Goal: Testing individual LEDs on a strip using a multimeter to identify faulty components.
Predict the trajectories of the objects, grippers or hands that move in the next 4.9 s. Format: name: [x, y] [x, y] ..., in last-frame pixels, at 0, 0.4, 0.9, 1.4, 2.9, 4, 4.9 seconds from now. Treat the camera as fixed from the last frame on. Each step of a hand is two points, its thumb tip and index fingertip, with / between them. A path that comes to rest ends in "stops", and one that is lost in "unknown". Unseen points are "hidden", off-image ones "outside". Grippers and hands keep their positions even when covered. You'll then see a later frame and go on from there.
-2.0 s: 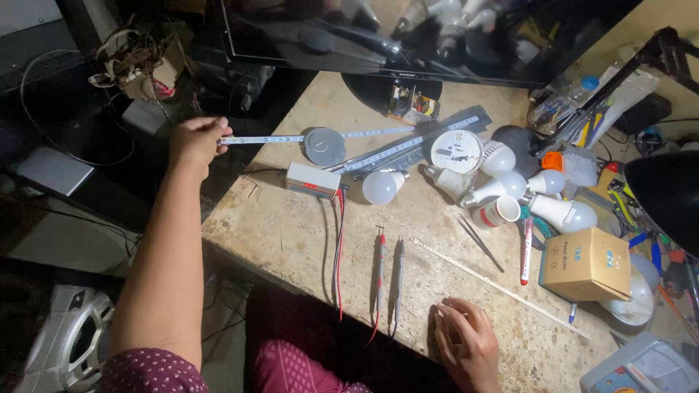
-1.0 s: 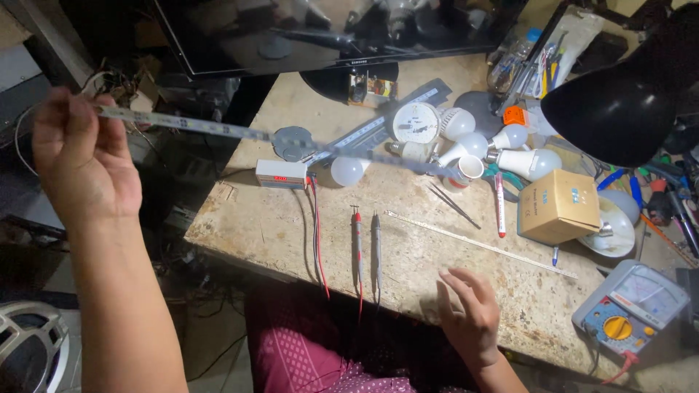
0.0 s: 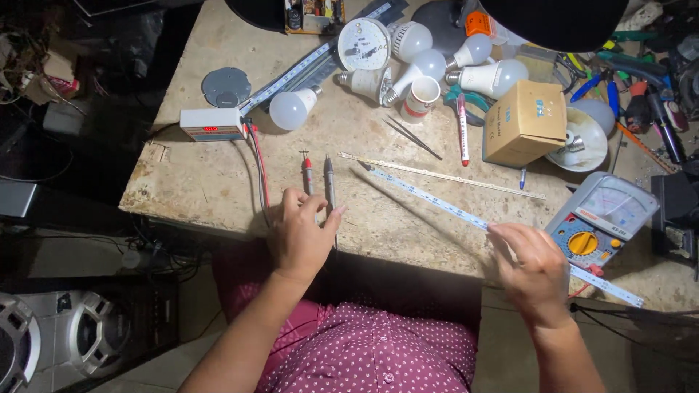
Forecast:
pale blue LED strip with black end: [487, 226] [463, 213] [415, 180] [387, 182] [402, 173] stops
red-tipped test probe: [309, 182] [296, 189] [302, 192] [280, 202] [285, 205] [417, 229] [424, 232]
black-tipped test probe: [330, 188] [330, 188] [330, 188] [330, 188] [422, 228] [512, 223] [511, 223]
left hand: [341, 210]/[326, 212] [303, 209]/[304, 202] [301, 218]/[286, 195] [279, 236]/[261, 218] [329, 219]/[321, 207] [452, 216]/[448, 209] [453, 222]/[452, 213]
right hand: [489, 238]/[490, 229] [464, 219]/[460, 213] [424, 191]/[419, 182] [401, 193]/[396, 174] [417, 257]/[418, 250] [494, 218]/[497, 213] [492, 216]/[494, 211]

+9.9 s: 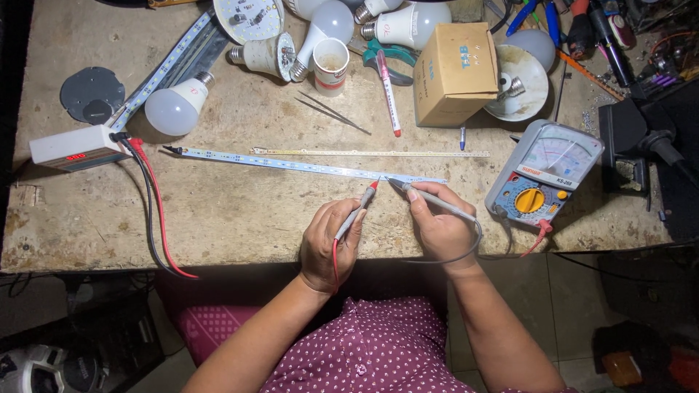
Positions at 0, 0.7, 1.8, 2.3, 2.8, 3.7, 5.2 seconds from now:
black-tipped test probe: [431, 199] [417, 214] [417, 215] [417, 215] [427, 215] [422, 215] [413, 211]
right hand: [415, 194]/[415, 186] [400, 204]/[403, 197] [402, 204]/[403, 197] [400, 206]/[403, 198] [414, 204]/[415, 198] [406, 204]/[408, 197] [397, 201]/[397, 194]

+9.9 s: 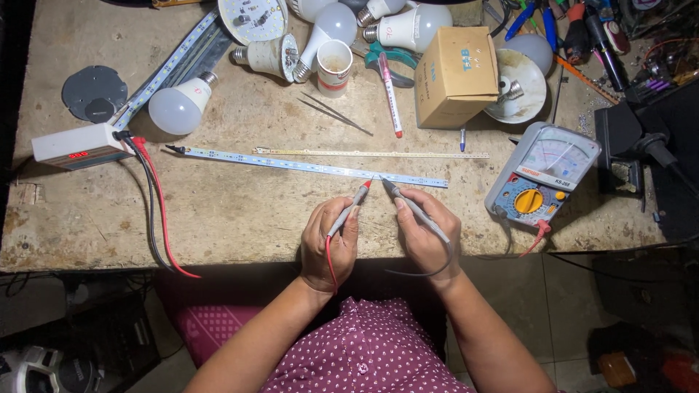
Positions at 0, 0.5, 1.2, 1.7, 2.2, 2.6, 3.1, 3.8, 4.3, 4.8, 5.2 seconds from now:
red-tipped test probe: [349, 209] [349, 209] [355, 211] [359, 211] [360, 212] [359, 210] [359, 209] [358, 209] [359, 209] [364, 209] [369, 209]
black-tipped test probe: [415, 211] [415, 210] [425, 213] [425, 213] [426, 213] [423, 211] [421, 210] [421, 211] [421, 210] [432, 210] [430, 208]
left hand: [354, 209]/[351, 204] [355, 209]/[350, 205] [360, 212]/[356, 206] [366, 212]/[362, 206] [365, 213]/[362, 205] [366, 212]/[362, 205] [365, 211]/[361, 203] [364, 211]/[361, 203] [365, 211]/[361, 204] [371, 212]/[367, 202] [376, 211]/[373, 202]
right hand: [399, 201]/[399, 193] [398, 201]/[399, 193] [409, 202]/[411, 195] [410, 202]/[411, 196] [410, 202]/[411, 197] [408, 201]/[408, 195] [406, 201]/[406, 194] [406, 201]/[405, 194] [406, 201]/[407, 194] [417, 198]/[417, 192] [418, 197]/[418, 190]

